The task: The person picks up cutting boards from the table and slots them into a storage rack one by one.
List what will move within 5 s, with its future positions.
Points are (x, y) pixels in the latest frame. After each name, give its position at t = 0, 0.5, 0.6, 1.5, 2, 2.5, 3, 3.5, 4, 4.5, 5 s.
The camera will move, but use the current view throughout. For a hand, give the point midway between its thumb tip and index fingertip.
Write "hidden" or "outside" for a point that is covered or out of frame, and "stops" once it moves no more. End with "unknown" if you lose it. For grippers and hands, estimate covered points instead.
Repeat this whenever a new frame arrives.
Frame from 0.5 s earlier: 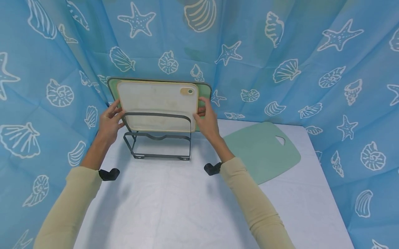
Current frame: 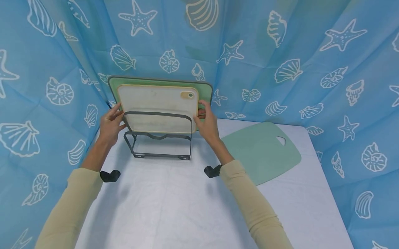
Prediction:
white cutting board with yellow rim: (159, 111) (159, 114) (159, 115) (160, 119) stops
left hand: (131, 106) (132, 111) (133, 112) (136, 116) (134, 117) (124, 124) (133, 137) (166, 162) (190, 169) (208, 171) (216, 164)
right hand: (199, 109) (199, 113) (199, 114) (199, 118) (199, 120) (213, 130) (229, 139) (245, 143) (261, 144) (274, 146) (284, 145)

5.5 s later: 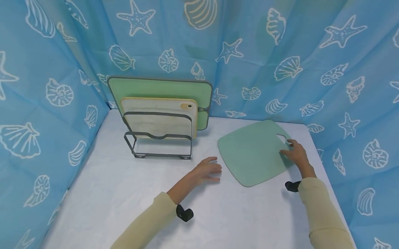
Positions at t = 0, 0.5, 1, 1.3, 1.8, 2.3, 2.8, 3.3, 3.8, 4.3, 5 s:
mint green cutting board with handle hole: (259, 152) (258, 153) (257, 153) (257, 153) (259, 157) (258, 158) (256, 155) (256, 154) (255, 155) (254, 152) (253, 143)
left hand: (221, 161) (224, 161) (224, 160) (226, 160) (225, 158) (223, 159) (219, 154) (217, 150) (214, 147) (211, 143) (202, 134)
right hand: (285, 145) (285, 146) (287, 146) (287, 148) (288, 154) (288, 158) (289, 154) (292, 155) (295, 158) (297, 158) (303, 150)

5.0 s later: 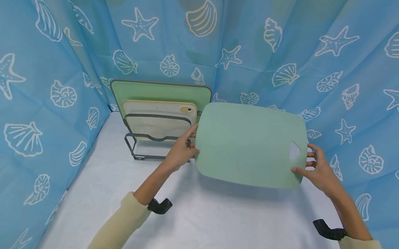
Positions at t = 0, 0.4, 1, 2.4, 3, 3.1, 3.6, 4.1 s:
mint green cutting board with handle hole: (250, 145) (243, 141) (234, 138) (190, 120) (176, 111) (174, 110) (166, 104) (159, 100)
left hand: (201, 137) (193, 133) (182, 131) (139, 117) (127, 111) (126, 110) (118, 105) (112, 101)
right hand: (300, 154) (295, 151) (288, 147) (246, 131) (234, 121) (233, 120) (225, 113) (217, 109)

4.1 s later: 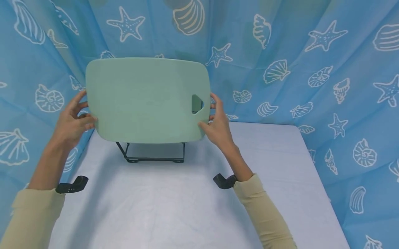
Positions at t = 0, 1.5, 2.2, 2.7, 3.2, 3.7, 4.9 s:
mint green cutting board with handle hole: (149, 101) (144, 98) (144, 101) (143, 103) (144, 107) (144, 110) (147, 121)
left hand: (100, 104) (99, 100) (98, 105) (99, 108) (100, 110) (101, 114) (106, 122)
right hand: (208, 108) (203, 108) (202, 111) (201, 114) (201, 117) (201, 120) (204, 128)

